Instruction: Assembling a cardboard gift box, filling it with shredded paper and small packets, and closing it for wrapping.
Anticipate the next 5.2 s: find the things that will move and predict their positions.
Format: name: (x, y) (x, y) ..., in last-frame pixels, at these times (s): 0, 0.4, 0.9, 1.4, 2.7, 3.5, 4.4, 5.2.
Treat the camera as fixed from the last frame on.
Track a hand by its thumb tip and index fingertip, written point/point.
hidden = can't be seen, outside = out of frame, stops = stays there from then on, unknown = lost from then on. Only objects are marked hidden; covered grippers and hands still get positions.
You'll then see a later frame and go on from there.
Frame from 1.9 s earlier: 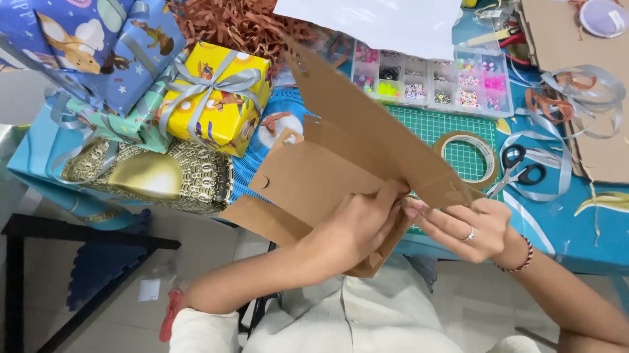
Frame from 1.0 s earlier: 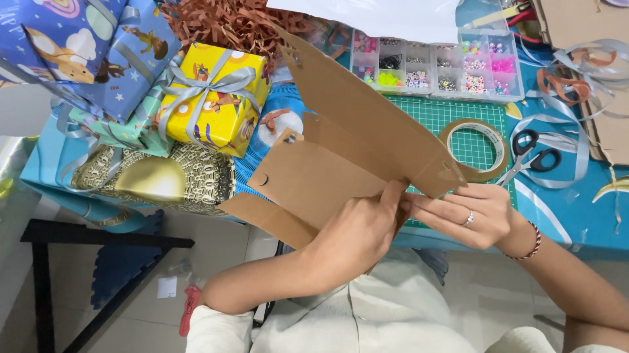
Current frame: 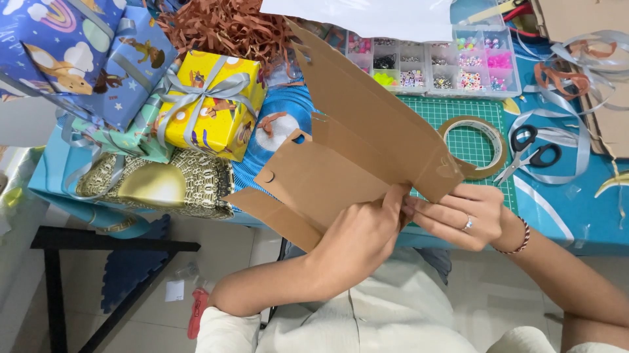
brown cardboard gift box: (347, 162) (342, 157) (344, 160) (345, 157) (356, 146) stops
left hand: (399, 209)/(410, 186) (379, 209)/(392, 183) (382, 213)/(400, 177) (380, 205)/(395, 187) (387, 183)/(392, 190) (387, 179)/(387, 186) (388, 177)/(393, 191) (383, 182)/(394, 188)
right hand: (417, 214)/(416, 215) (411, 181)/(417, 195) (417, 201)/(428, 211) (404, 186)/(401, 198) (422, 187)/(402, 183) (426, 171)/(403, 181) (424, 170)/(404, 180) (430, 168)/(405, 178)

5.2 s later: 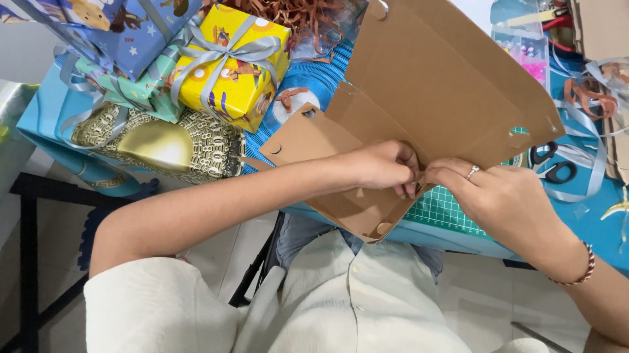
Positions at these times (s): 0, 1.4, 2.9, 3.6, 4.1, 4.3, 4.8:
brown cardboard gift box: (385, 132) (384, 144) (367, 159) (359, 161) (374, 144) (374, 138) (368, 136)
left hand: (405, 176)/(415, 183) (414, 218)/(407, 211) (308, 165)/(282, 142) (291, 203)/(289, 200) (392, 239)/(387, 256) (422, 197)/(450, 169) (421, 189)/(452, 182)
right hand: (461, 168)/(433, 175) (445, 177)/(441, 178) (401, 300)/(378, 277) (443, 230)/(454, 221) (414, 200)/(423, 199) (431, 242)/(445, 229) (426, 227)/(421, 236)

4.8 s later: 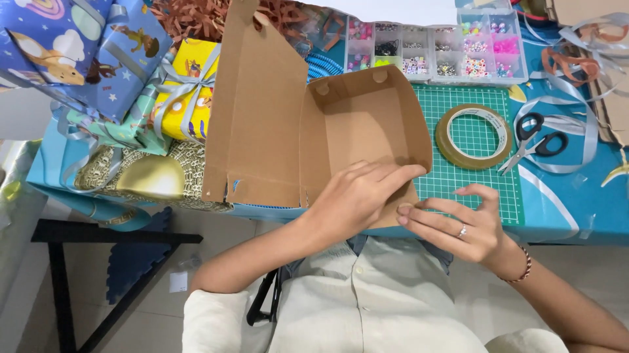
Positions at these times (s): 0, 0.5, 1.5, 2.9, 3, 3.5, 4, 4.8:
brown cardboard gift box: (336, 137) (334, 143) (333, 152) (320, 157) (323, 157) (324, 158) (326, 157) (322, 148)
left hand: (395, 181)/(423, 170) (412, 202)/(406, 188) (403, 213)/(423, 192) (378, 211)/(408, 185) (406, 215)/(413, 189) (393, 189)/(393, 190) (404, 189)/(393, 199) (357, 187)/(381, 169)
right hand: (407, 217)/(404, 227) (415, 198)/(420, 211) (413, 204)/(418, 212) (411, 202)/(427, 189) (412, 197)/(426, 184) (412, 199)/(416, 191) (407, 209)/(412, 198) (409, 189)/(414, 185)

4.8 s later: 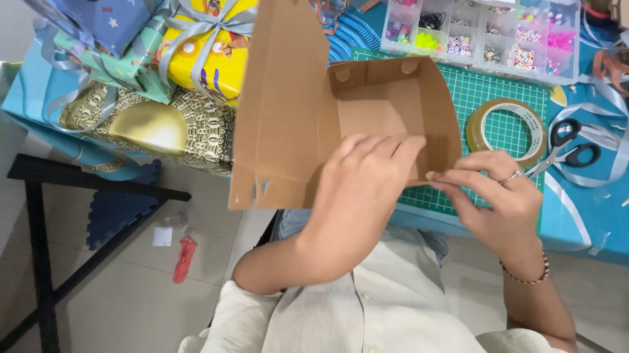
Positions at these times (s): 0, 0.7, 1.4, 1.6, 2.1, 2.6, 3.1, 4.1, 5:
brown cardboard gift box: (349, 123) (350, 122) (359, 122) (385, 114) (395, 112) (402, 110) (425, 106) (464, 85) (454, 91)
left hand: (382, 171)/(414, 156) (313, 197)/(324, 206) (331, 178)/(352, 189) (375, 163)/(391, 177) (405, 330)/(390, 348) (461, 216)/(450, 225) (376, 189)/(395, 185) (404, 152)/(398, 155) (413, 146)/(400, 159)
right hand: (434, 181)/(441, 177) (370, 190)/(391, 206) (388, 193)/(398, 196) (398, 180)/(400, 192) (390, 173)/(390, 180) (417, 178)/(394, 179) (406, 174)/(410, 179) (413, 163)/(419, 171) (414, 162)/(417, 170)

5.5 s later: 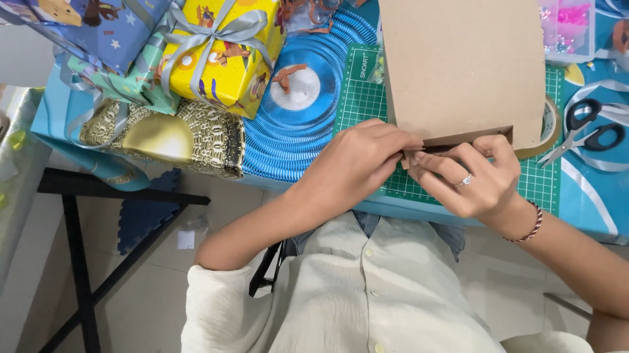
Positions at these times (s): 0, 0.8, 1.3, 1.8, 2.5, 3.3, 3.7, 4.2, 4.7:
brown cardboard gift box: (462, 83) (461, 79) (467, 74) (448, 93) (416, 72) (444, 69) (452, 82) (461, 85) (422, 102)
left hand: (395, 158)/(417, 151) (403, 155)/(423, 132) (405, 156)/(424, 155) (401, 167)/(412, 166) (390, 157)/(405, 157) (405, 146)/(412, 145) (407, 150)/(416, 147) (420, 158)/(410, 157) (310, 103)/(322, 74)
right hand: (410, 151)/(424, 163) (510, 97)/(521, 68) (542, 41)/outside outside (416, 116)/(409, 126) (438, 138)/(429, 141) (460, 140)/(441, 147) (425, 154)/(427, 165) outside

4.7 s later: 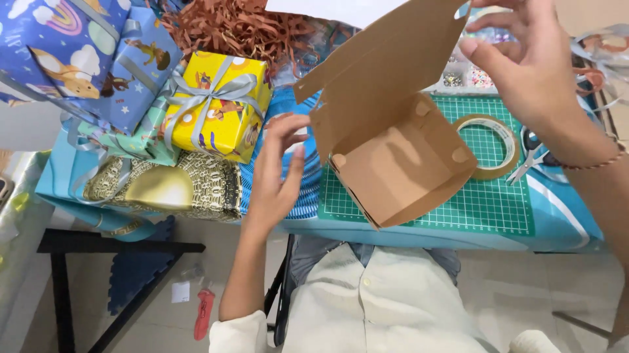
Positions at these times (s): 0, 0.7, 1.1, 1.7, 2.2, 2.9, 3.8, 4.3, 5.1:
brown cardboard gift box: (393, 137) (395, 171) (355, 162) (355, 165) (362, 161) (362, 162) (346, 157) (345, 158) (338, 152)
left hand: (299, 146)/(307, 122) (451, 283)/(412, 191) (403, 222)/(401, 216) (397, 222)/(384, 235) (392, 218)/(388, 222) (391, 219)/(387, 218) (387, 253)/(377, 201) (407, 266)/(386, 211) (403, 196)/(397, 194)
right hand: (468, 42)/outside (444, 189)/(452, 192) (437, 216)/(444, 205) (414, 231)/(420, 227) (405, 234)/(415, 224) (400, 226)/(409, 221) (398, 226)/(403, 211) (410, 215)/(417, 208) (427, 185)/(422, 186)

